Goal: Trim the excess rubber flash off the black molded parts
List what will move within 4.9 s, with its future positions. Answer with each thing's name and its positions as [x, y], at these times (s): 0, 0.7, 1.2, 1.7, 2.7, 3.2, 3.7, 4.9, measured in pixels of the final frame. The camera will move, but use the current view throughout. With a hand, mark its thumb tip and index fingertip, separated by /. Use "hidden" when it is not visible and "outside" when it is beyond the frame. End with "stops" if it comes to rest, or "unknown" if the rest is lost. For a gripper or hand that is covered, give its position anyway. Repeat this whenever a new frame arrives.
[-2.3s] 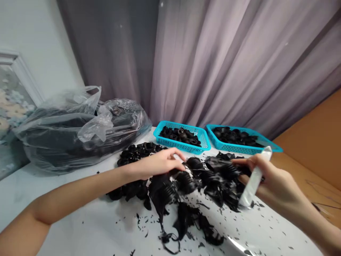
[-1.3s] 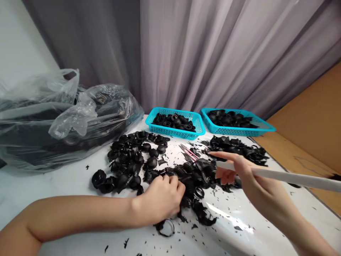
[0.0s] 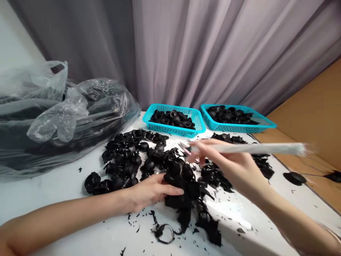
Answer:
long white-wrapped trimming knife: [248, 149] [231, 190] [232, 192] [227, 220] [211, 223] [219, 218] [224, 220] [250, 212]
black rubber sheet of molded parts: [180, 182] [175, 176] [175, 177] [177, 178] [177, 177] [178, 177] [180, 178] [174, 134]
left hand: [184, 194]/[186, 185] [188, 197]/[189, 182] [188, 197]/[188, 185] [189, 197]/[185, 189] [188, 197]/[188, 190] [187, 192]/[183, 185] [184, 183]/[184, 187] [173, 156]/[180, 137]
right hand: [196, 146]/[186, 157] [192, 183]/[198, 199] [190, 185]/[187, 193] [191, 190]/[189, 199] [190, 188]/[187, 192] [195, 183]/[192, 191] [197, 183]/[194, 192] [189, 145]/[199, 164]

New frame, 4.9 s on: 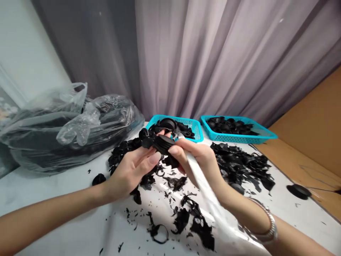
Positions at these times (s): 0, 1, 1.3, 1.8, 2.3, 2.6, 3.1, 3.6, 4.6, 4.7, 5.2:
long white-wrapped trimming knife: [208, 193] [213, 211] [208, 218] [208, 215] [208, 209] [212, 186] [221, 196] [241, 190] [225, 170] [226, 177] [227, 175]
black rubber sheet of molded parts: [161, 139] [160, 196] [161, 196] [162, 195] [163, 194] [162, 193] [160, 195] [163, 193] [163, 186] stops
black ribbed rubber boot: hidden hidden hidden hidden hidden hidden [181, 185] [181, 176] [176, 167] [176, 168] [177, 173]
left hand: [159, 154]/[169, 142] [189, 208]/[182, 193] [187, 210]/[178, 192] [187, 205]/[172, 197] [186, 185]/[173, 189] [181, 187]/[179, 191] [183, 193]/[183, 181] [182, 180]/[183, 173] [178, 171]/[176, 165] [177, 171]/[176, 167] [175, 171]/[177, 171]
right hand: [168, 145]/[181, 163] [190, 190]/[196, 202] [186, 196]/[196, 205] [191, 197]/[205, 216] [192, 178]/[204, 191] [199, 167]/[210, 178] [199, 169]/[203, 180] [199, 171]/[203, 177] [184, 165]/[184, 172] [186, 166]/[183, 171] [186, 169]/[184, 176]

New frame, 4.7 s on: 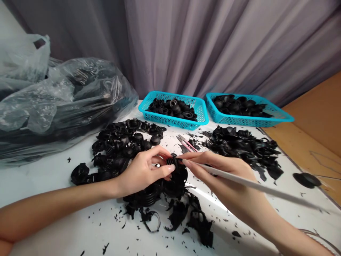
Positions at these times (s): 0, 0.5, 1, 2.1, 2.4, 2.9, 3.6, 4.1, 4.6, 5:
long white-wrapped trimming knife: [250, 184] [256, 183] [250, 184] [222, 215] [221, 204] [228, 193] [263, 207] [218, 217] [191, 203] [212, 207]
black rubber sheet of molded parts: [155, 187] [157, 192] [157, 192] [157, 194] [157, 200] [157, 196] [154, 209] [157, 216] [159, 220] [159, 219]
black ribbed rubber boot: [173, 162] [175, 170] [174, 171] [172, 171] [176, 182] [169, 166] [167, 170] [165, 174] [169, 187] [169, 183]
left hand: [174, 167]/[172, 160] [172, 168]/[173, 166] [173, 168]/[171, 169] [175, 170]/[167, 168] [173, 183]/[171, 176] [167, 167]/[166, 161] [159, 176]/[174, 169] [149, 177]/[173, 168] [183, 200]/[170, 182] [181, 201]/[153, 186]
right hand: [188, 163]/[183, 167] [188, 167]/[184, 176] [186, 167]/[181, 175] [182, 174]/[176, 178] [184, 166]/[178, 172] [196, 159]/[188, 167] [204, 152]/[187, 137] [180, 168]/[165, 153] [176, 173]/[165, 152] [178, 175]/[165, 163]

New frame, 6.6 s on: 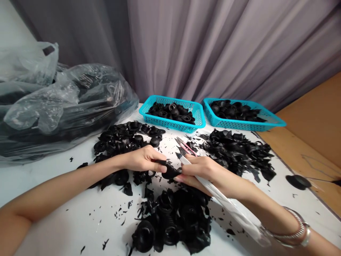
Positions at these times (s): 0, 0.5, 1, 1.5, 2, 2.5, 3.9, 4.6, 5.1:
long white-wrapped trimming knife: [221, 199] [228, 193] [278, 165] [221, 183] [233, 184] [239, 177] [218, 189] [235, 166] [241, 164]
black rubber sheet of molded parts: [173, 217] [180, 211] [233, 185] [164, 194] stops
black ribbed rubber boot: [162, 166] [161, 162] [150, 144] [153, 157] [162, 157] [167, 160] [167, 160] [168, 159] [169, 162]
left hand: [170, 172]/[151, 169] [171, 169]/[154, 169] [152, 144]/[140, 149] [156, 171]/[137, 167] [169, 171]/[158, 165] [162, 168]/[164, 158] [163, 164]/[163, 158] [165, 169]/[167, 155] [167, 168]/[165, 165]
right hand: [177, 177]/[199, 188] [177, 171]/[201, 181] [218, 131]/[229, 148] [168, 151]/[165, 154] [168, 163]/[174, 168] [173, 165]/[178, 169] [172, 174]/[178, 172] [173, 156]/[178, 162] [175, 159]/[179, 164]

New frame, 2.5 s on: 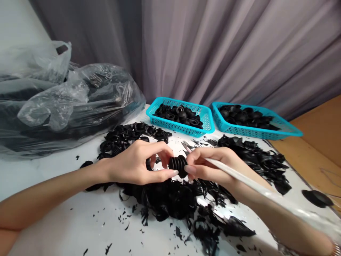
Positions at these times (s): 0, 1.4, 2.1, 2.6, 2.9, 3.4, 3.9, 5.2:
long white-wrapped trimming knife: [264, 192] [238, 203] [260, 180] [268, 178] [268, 177] [296, 160] [289, 158] [201, 161]
black ribbed rubber boot: [178, 166] [179, 166] [180, 165] [180, 168] [180, 170] [175, 155] [173, 156] [167, 169]
left hand: [173, 174]/[174, 163] [175, 170]/[175, 163] [175, 174]/[179, 160] [179, 174]/[175, 170] [181, 168]/[177, 174] [166, 151]/[185, 170] [162, 152]/[185, 168] [180, 192]/[170, 168]
right hand: [184, 171]/[190, 175] [184, 181]/[190, 179] [186, 162]/[190, 169] [188, 165]/[192, 171] [189, 165]/[194, 171] [212, 141]/[218, 158] [211, 142]/[214, 155] [193, 155]/[191, 154]

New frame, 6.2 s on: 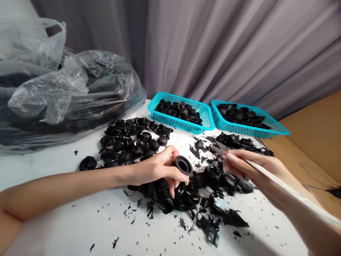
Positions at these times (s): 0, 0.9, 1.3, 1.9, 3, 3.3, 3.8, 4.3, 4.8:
long white-wrapped trimming knife: [288, 189] [275, 198] [273, 213] [274, 213] [273, 219] [267, 221] [270, 220] [266, 222] [264, 222]
pink thread snips: [225, 152] [220, 173] [222, 169] [210, 170] [216, 178] [216, 179] [219, 183] [217, 183] [216, 183]
black ribbed rubber boot: [183, 166] [188, 169] [193, 173] [194, 171] [193, 171] [195, 175] stops
left hand: [189, 177]/[175, 160] [198, 183]/[187, 169] [197, 185]/[189, 173] [201, 183]/[186, 170] [200, 184]/[193, 169] [201, 190]/[195, 171] [201, 191]/[198, 173] stops
right hand: [225, 155]/[224, 167] [223, 169]/[211, 176] [215, 170]/[200, 174] [216, 169]/[200, 175] [213, 175]/[211, 181] [212, 181]/[212, 182] [216, 184]/[215, 187] [213, 187]/[213, 189] [214, 187]/[213, 189]

